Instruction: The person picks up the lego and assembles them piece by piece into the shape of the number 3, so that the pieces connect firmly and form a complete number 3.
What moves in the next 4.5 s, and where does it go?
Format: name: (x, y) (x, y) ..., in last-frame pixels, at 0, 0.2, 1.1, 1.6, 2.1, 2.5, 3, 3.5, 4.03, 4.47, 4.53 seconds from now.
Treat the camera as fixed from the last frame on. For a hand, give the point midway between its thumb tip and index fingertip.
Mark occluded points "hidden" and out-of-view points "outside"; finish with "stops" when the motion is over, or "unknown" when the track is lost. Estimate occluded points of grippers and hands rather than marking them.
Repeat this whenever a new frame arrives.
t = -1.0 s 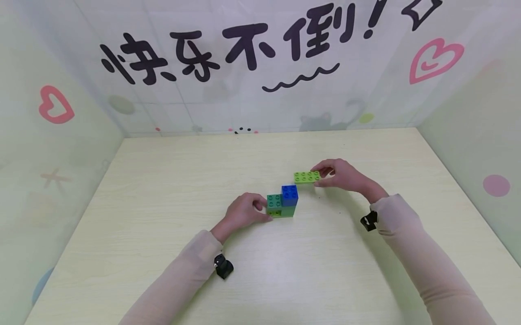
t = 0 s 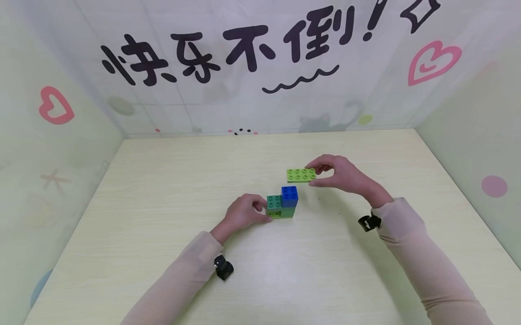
lime green flat lego plate: (301, 174) (301, 174) (290, 183) (284, 188) stops
right hand: (301, 177) (301, 176) (290, 184) (285, 190) stops

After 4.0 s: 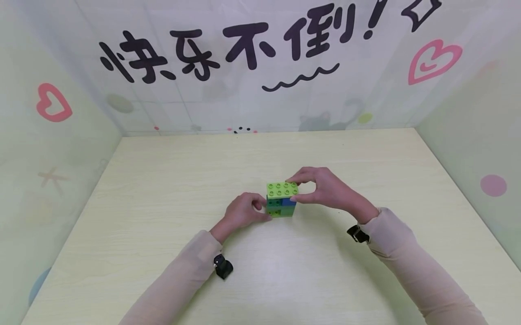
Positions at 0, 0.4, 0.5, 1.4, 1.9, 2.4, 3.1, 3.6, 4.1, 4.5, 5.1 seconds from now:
lime green flat lego plate: (282, 190) (282, 189) (282, 189) (282, 190) (283, 189) (282, 190) (282, 190) (282, 190) (282, 189) (281, 183) (279, 172)
green and blue lego stack: (281, 207) (281, 206) (281, 206) (281, 206) (281, 206) (281, 206) (281, 206) (282, 207) (281, 207) (281, 204) (281, 196)
left hand: (262, 213) (262, 213) (262, 213) (262, 213) (262, 213) (260, 211) (254, 207) (261, 205) (261, 204) (262, 201) (261, 192)
right hand: (281, 191) (281, 191) (282, 191) (281, 192) (282, 191) (287, 187) (292, 196) (288, 198) (287, 197) (287, 192) (285, 186)

